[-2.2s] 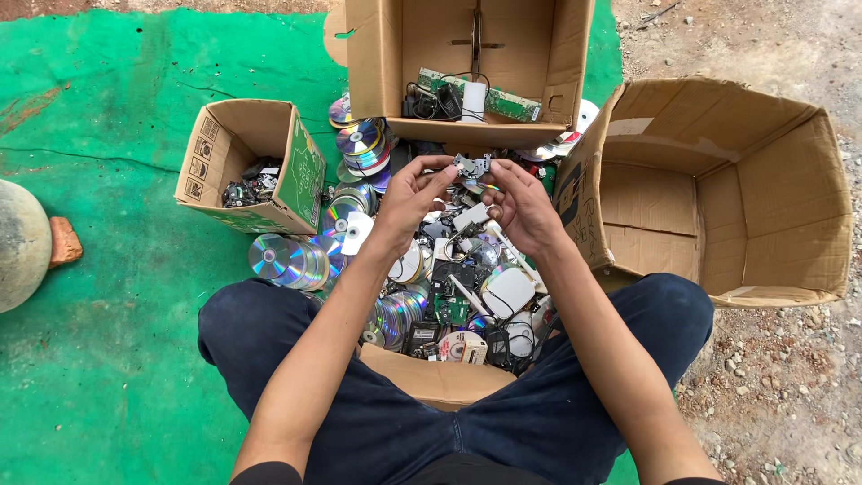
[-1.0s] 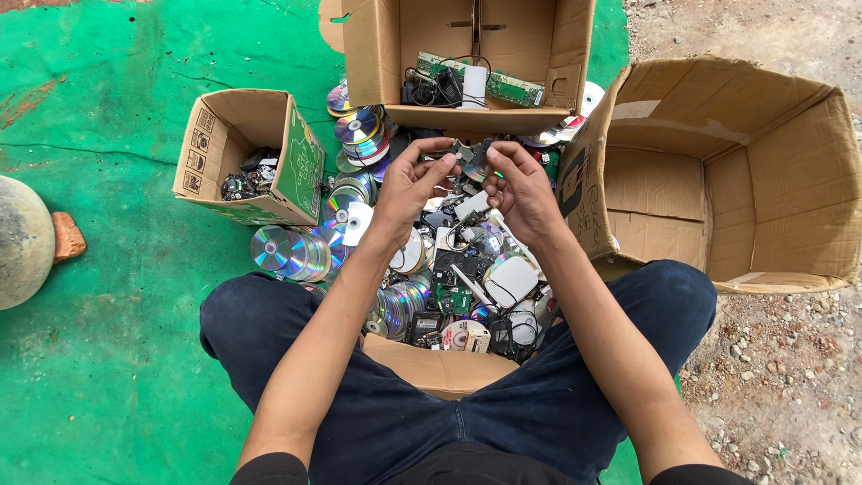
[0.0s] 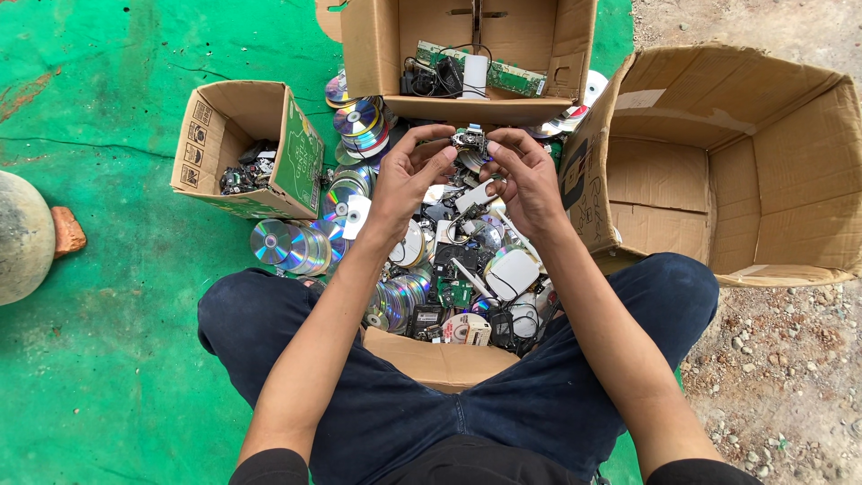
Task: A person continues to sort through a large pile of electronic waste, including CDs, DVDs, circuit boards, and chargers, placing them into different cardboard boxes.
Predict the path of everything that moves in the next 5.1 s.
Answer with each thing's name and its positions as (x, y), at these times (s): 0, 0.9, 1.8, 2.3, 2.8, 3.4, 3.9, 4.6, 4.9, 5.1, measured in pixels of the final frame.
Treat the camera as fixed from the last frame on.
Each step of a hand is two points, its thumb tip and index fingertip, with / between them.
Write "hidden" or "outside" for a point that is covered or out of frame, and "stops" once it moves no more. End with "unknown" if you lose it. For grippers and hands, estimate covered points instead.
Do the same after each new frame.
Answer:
gray metal optical pickup with small blue tab: (469, 139) (467, 141) (419, 136) (248, 151) hidden hidden hidden hidden hidden hidden
left hand: (456, 150)/(450, 127) (454, 153)/(448, 128) (394, 158)/(384, 140) (361, 168)/(355, 156) (323, 148)/(344, 144) (349, 136)/(340, 121) (393, 136)/(378, 119) (379, 117)/(365, 100) stops
right hand: (491, 147)/(491, 137) (489, 148)/(488, 135) (435, 144)/(439, 128) (258, 154)/(256, 142) (249, 142)/(237, 139) (448, 207)/(446, 206) (438, 212)/(445, 218) (437, 207)/(431, 211) (430, 211)/(421, 209) (429, 222)/(420, 219)

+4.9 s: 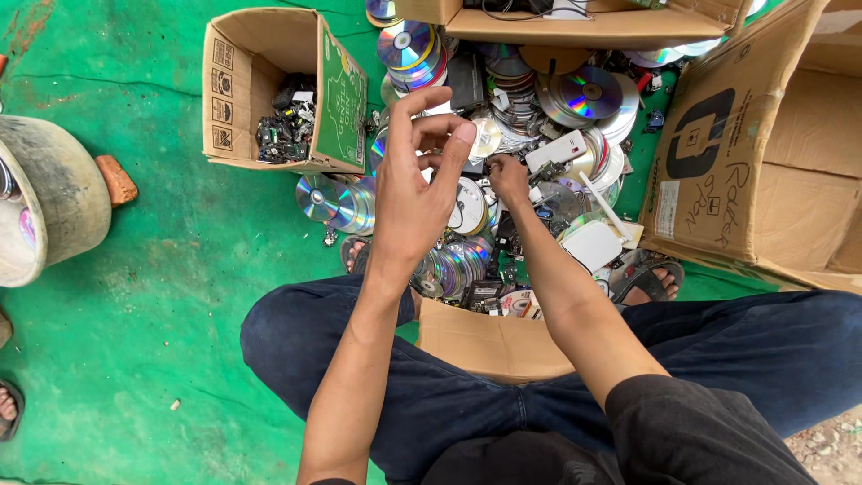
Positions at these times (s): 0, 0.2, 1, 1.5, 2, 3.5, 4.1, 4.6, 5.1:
small silver optical pickup: hidden hidden (505, 145) (567, 160) (579, 144) (579, 160) (577, 160) (565, 165) (513, 157)
left hand: (466, 131)/(450, 95) (467, 133)/(451, 97) (469, 121)/(449, 91) (549, 164)/(549, 142) (557, 163)/(554, 138) (557, 164)/(557, 132) (557, 166)/(555, 132) (536, 162)/(536, 147) (475, 149)/(474, 149)
right hand: (498, 169)/(487, 164) (495, 182)/(485, 178) (503, 149)/(513, 130) (579, 176)/(582, 143) (613, 157)/(593, 136) (619, 160)/(615, 115) (614, 159)/(612, 120) (599, 174)/(597, 146) (536, 150)/(531, 133)

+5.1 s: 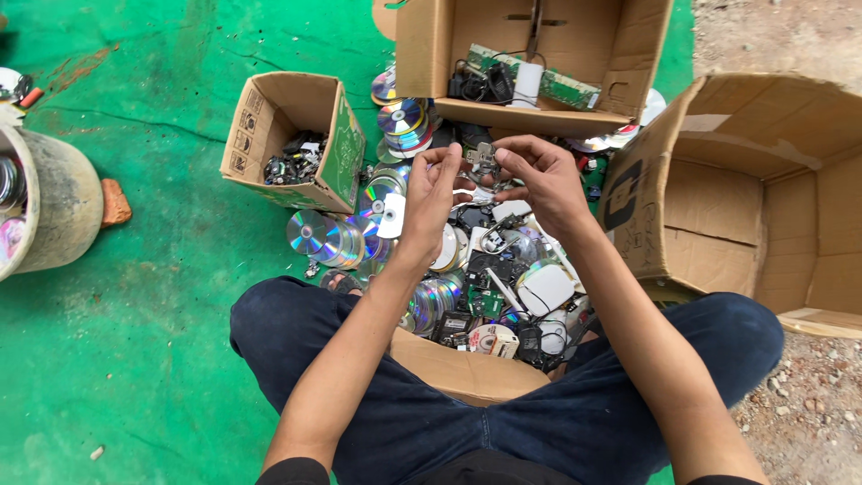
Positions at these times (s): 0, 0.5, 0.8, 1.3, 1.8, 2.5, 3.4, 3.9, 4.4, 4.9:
small silver optical pickup: (482, 160) (352, 130) (286, 129) hidden hidden hidden hidden hidden hidden hidden
dark gray optical pickup with green circuit: hidden hidden hidden hidden hidden hidden (531, 167) (527, 154) (532, 148) (537, 144)
left hand: (457, 146)/(455, 156) (430, 158)/(415, 153) (420, 133)/(422, 138) (419, 135)/(415, 134) (442, 130)/(429, 127) (452, 118)/(441, 117) (517, 162)/(515, 154) (509, 139)/(514, 140) (520, 150)/(519, 132) (521, 145)/(527, 124)
right hand: (498, 154)/(496, 146) (357, 122)/(356, 119) (291, 126)/(293, 127) (410, 171)/(408, 167) (489, 211)/(485, 209) (477, 210)/(480, 208) (553, 158)/(557, 166) (539, 176)/(546, 180) (552, 162)/(547, 157) (564, 151)/(555, 140)

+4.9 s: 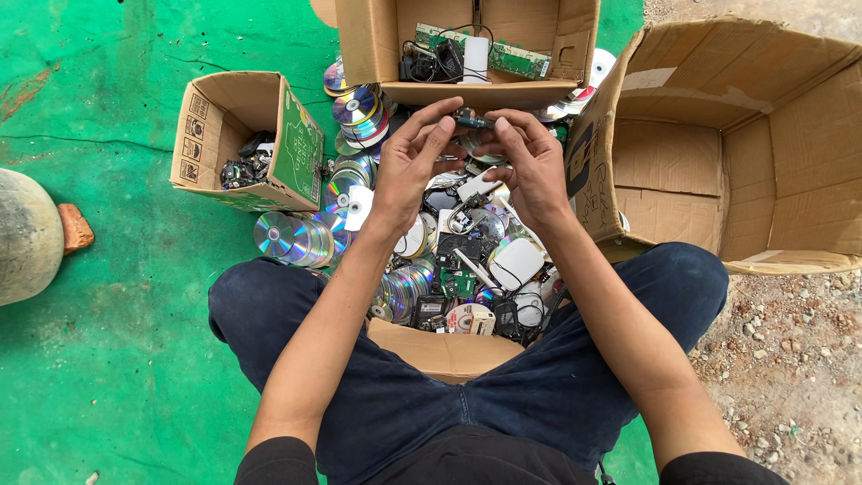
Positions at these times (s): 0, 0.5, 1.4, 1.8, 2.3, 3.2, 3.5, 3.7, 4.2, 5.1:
dark gray optical pickup with green circuit: (471, 119) (476, 121) (454, 125) (357, 126) (243, 166) hidden hidden hidden hidden hidden
left hand: (452, 122)/(457, 100) (461, 133)/(458, 103) (432, 134)/(434, 118) (377, 130)/(375, 131) (324, 118)/(347, 123) (356, 109)/(352, 115) (392, 98)/(391, 103) (394, 97)/(391, 101) (385, 98)/(384, 102) (460, 132)/(464, 129)
right hand: (500, 123)/(491, 113) (502, 123)/(506, 101) (474, 126)/(475, 111) (361, 112)/(364, 111) (233, 168)/(243, 161) (469, 199)/(459, 198) (463, 207)/(459, 204) (454, 215)/(461, 210) (453, 225)/(455, 211) (503, 131)/(505, 143)

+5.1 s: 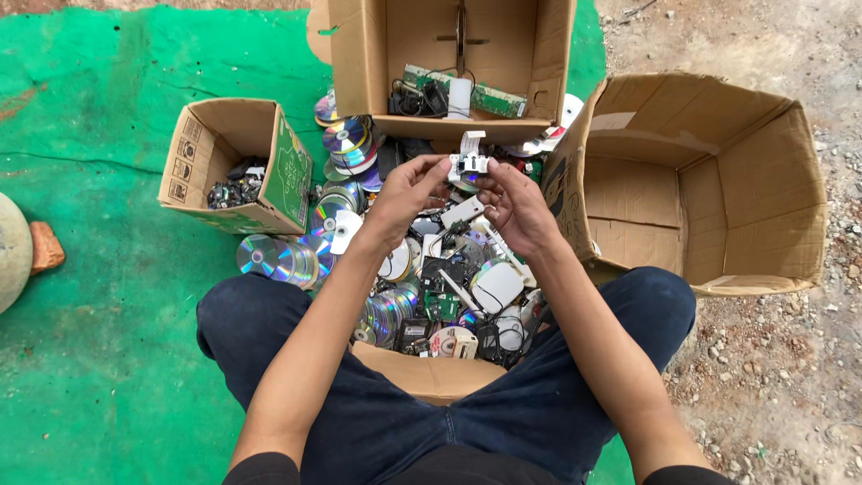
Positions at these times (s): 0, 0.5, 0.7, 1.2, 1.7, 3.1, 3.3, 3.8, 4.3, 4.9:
optical pickup with wide white ribbon cable: (470, 163) (468, 161) (469, 162) (468, 158) (466, 155) (449, 160) (401, 152) (232, 168) hidden hidden
left hand: (450, 162)/(453, 160) (447, 160)/(447, 156) (447, 160)/(447, 155) (445, 158)/(452, 148) (447, 161)/(445, 136) (433, 163)/(428, 136) (378, 158)/(369, 146) (352, 156)/(352, 148) (317, 146)/(338, 141) (371, 136)/(366, 131)
right hand: (489, 162)/(490, 173) (487, 162)/(487, 172) (489, 163)/(487, 172) (492, 161)/(486, 154) (489, 167)/(489, 146) (470, 169)/(472, 148) (425, 156)/(425, 141) (236, 159)/(227, 151) (253, 167)/(244, 167) (454, 229)/(447, 224)

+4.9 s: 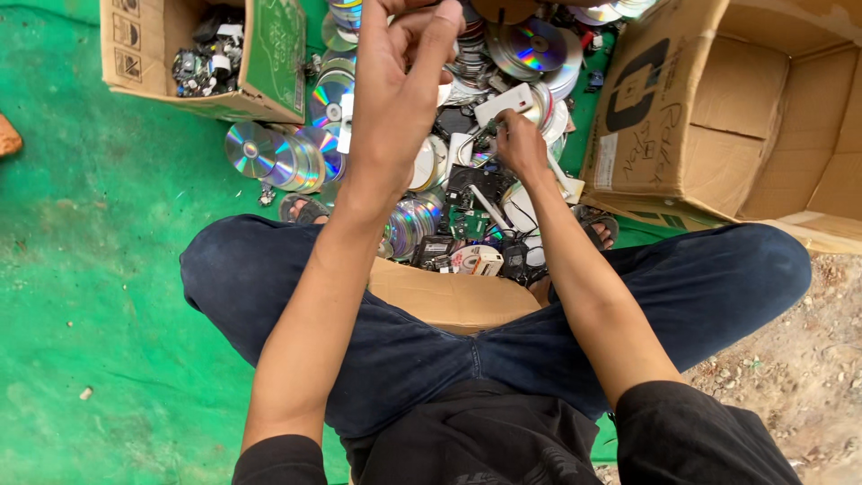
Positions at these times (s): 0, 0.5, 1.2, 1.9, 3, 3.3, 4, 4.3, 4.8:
small black optical pickup with green circuit: hidden hidden hidden (559, 57) (559, 48) (559, 48) (577, 40) stops
left hand: (451, 17)/(437, 1) (507, 1)/outside outside (547, 56)/(540, 40) (537, 43)/(530, 24) (538, 40)/(534, 22) (552, 49)/(558, 12) (549, 48)/(544, 16) (550, 47)/(544, 16)
right hand: (505, 129)/(497, 121) (485, 133)/(479, 129) (496, 143)/(503, 116) (593, 50)/(572, 67) (590, 55)/(576, 49) (590, 55)/(578, 45) (603, 53)/(604, 23) (597, 53)/(599, 30) (593, 56)/(596, 32)

